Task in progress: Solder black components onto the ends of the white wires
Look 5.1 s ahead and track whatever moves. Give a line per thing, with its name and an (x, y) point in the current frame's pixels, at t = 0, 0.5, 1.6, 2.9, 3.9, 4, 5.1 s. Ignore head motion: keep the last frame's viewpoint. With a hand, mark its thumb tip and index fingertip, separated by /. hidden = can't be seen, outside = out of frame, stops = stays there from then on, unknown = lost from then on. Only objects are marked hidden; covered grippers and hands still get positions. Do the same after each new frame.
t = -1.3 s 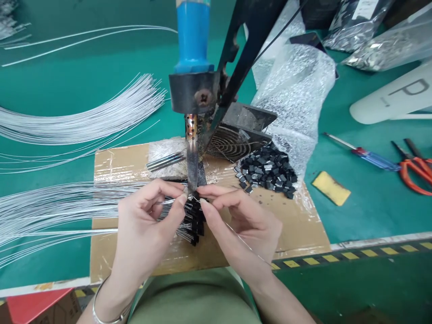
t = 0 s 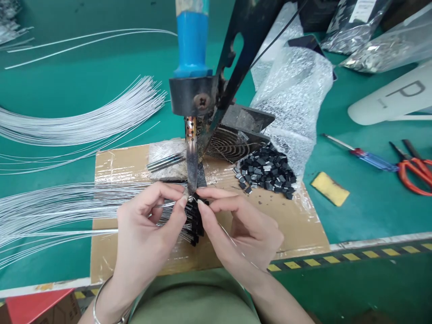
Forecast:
thin solder wire: (232, 240) (232, 240) (310, 196) (248, 251) (232, 250) (230, 253) (237, 244)
small bunch of white wires: hidden hidden hidden (34, 215) (73, 236) (78, 232) (95, 239)
left hand: (186, 198)/(186, 205) (188, 199)/(187, 207) (137, 175)/(135, 171) (109, 240)/(105, 254) (169, 244)/(172, 227) (178, 244)/(183, 234) (188, 230)/(190, 240)
right hand: (202, 208)/(202, 215) (201, 207)/(201, 213) (337, 189)/(293, 182) (243, 221)/(228, 234) (195, 237)/(198, 250) (195, 238)/(197, 250) (200, 231)/(195, 237)

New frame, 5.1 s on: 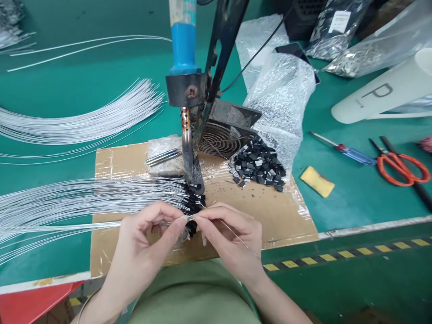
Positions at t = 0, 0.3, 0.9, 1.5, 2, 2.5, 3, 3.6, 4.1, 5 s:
thin solder wire: (230, 229) (230, 230) (229, 224) (232, 219) (231, 220) (229, 224) (227, 223) (228, 220) stops
small bunch of white wires: (98, 225) (97, 224) (98, 224) (100, 218) (101, 220) (102, 222) (102, 222) (103, 224) (104, 222) (105, 220)
left hand: (185, 219)/(187, 229) (187, 217)/(186, 229) (189, 214)/(188, 225) (187, 216)/(188, 228) (187, 213)/(188, 226) (187, 212)/(190, 223) (188, 210)/(189, 219) (184, 207)/(184, 214) (187, 210)/(186, 216) (186, 213)/(186, 216)
right hand: (196, 219)/(191, 225) (196, 218)/(193, 225) (194, 216)/(193, 215) (196, 213)/(196, 219) (199, 212)/(194, 219) (199, 210)/(194, 217) (199, 209)/(196, 215) (201, 205)/(194, 207) (196, 210)/(194, 212) (201, 209)/(197, 210)

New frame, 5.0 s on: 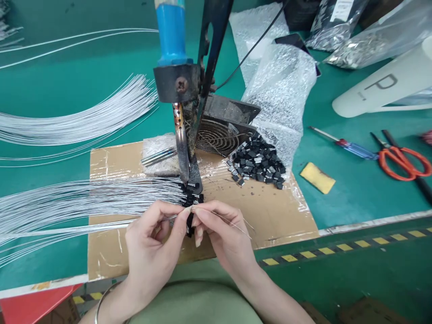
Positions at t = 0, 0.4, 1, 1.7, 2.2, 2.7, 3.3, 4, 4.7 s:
thin solder wire: (228, 221) (270, 213) (286, 215) (244, 216) (239, 221) (235, 218) (237, 226) (230, 218) (231, 218)
small bunch of white wires: (98, 225) (100, 226) (102, 225) (100, 224) (102, 219) (101, 216) (102, 203) (101, 197) (98, 197)
small black component: hidden hidden (242, 183) (201, 204) (192, 205) (192, 204) (189, 191) (188, 184) (188, 185)
left hand: (183, 214)/(184, 217) (183, 208)/(183, 209) (182, 211)/(183, 215) (181, 209)/(182, 213) (185, 213)/(189, 220) (186, 206)/(185, 213) (184, 195)/(183, 202) (179, 187)/(180, 194) (182, 186)/(181, 192)
right hand: (198, 210)/(194, 211) (237, 189)/(232, 186) (242, 186)/(245, 190) (202, 200)/(202, 202) (197, 205)/(194, 207) (227, 201)/(203, 185) (211, 203)/(214, 215) (200, 194)/(207, 205) (200, 194)/(209, 206)

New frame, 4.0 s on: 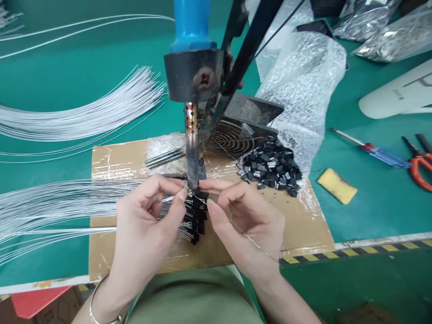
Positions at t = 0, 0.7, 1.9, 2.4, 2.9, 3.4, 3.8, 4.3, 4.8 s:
thin solder wire: (243, 233) (244, 234) (241, 236) (241, 235) (241, 237) (240, 238) (238, 240) (236, 242) (235, 242)
right hand: (208, 202)/(217, 217) (208, 203)/(220, 218) (205, 204)/(214, 217) (206, 202)/(214, 215) (207, 204)/(214, 217) (205, 205)/(211, 215) (203, 206)/(207, 215) stops

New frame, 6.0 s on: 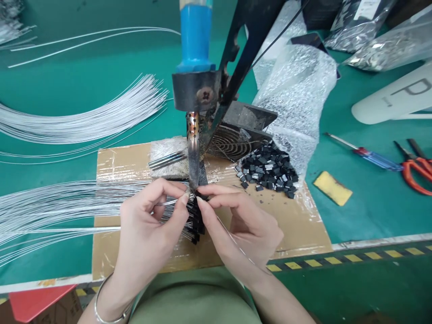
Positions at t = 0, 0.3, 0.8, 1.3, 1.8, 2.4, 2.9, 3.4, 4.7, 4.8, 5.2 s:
thin solder wire: (234, 239) (234, 239) (233, 238) (241, 225) (303, 209) (306, 206) (301, 208) (300, 217) (234, 254) (232, 255) (240, 233)
small bunch of white wires: hidden hidden hidden hidden hidden (45, 161) outside outside (71, 218) (76, 219) (92, 213)
left hand: (187, 196)/(188, 205) (187, 195)/(188, 205) (186, 197)/(188, 206) (182, 200)/(183, 207) (129, 165)/(131, 163) (119, 137)/(122, 134) (84, 131)/(86, 133) (70, 196)/(66, 198) (133, 229)/(138, 222) (158, 238)/(165, 218) (189, 221)/(186, 233)
right hand: (202, 205)/(204, 210) (202, 205)/(204, 209) (202, 204)/(200, 208) (242, 188)/(243, 193) (334, 187)/(276, 178) (313, 186)/(271, 187) (302, 185)/(267, 190) (313, 198)/(268, 204) (197, 236)/(198, 248) (198, 236)/(197, 247) (220, 213)/(214, 225)

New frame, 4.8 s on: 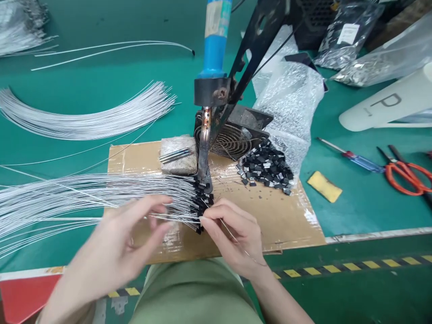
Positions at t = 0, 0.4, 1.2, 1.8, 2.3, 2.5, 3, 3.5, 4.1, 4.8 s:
thin solder wire: (235, 237) (242, 218) (239, 215) (240, 210) (240, 211) (239, 212) (238, 213) (237, 212) (237, 212) (243, 209)
small bunch of white wires: (98, 199) (111, 196) (119, 195) (119, 196) (120, 210) stops
left hand: (167, 223)/(174, 204) (195, 209)/(193, 221) (196, 203)/(193, 212) (195, 205)/(194, 216) (196, 204)/(196, 214) (195, 202)/(195, 211) (196, 200)/(197, 208) (196, 199)/(196, 208) (196, 200)/(196, 208) (195, 205)/(197, 211)
right hand: (204, 222)/(203, 231) (224, 202)/(219, 213) (206, 202)/(200, 200) (204, 203)/(202, 207) (207, 202)/(203, 208) (208, 200)/(203, 204) (208, 198)/(203, 201) (210, 197)/(204, 200) (206, 200)/(203, 203) (208, 202)/(207, 207)

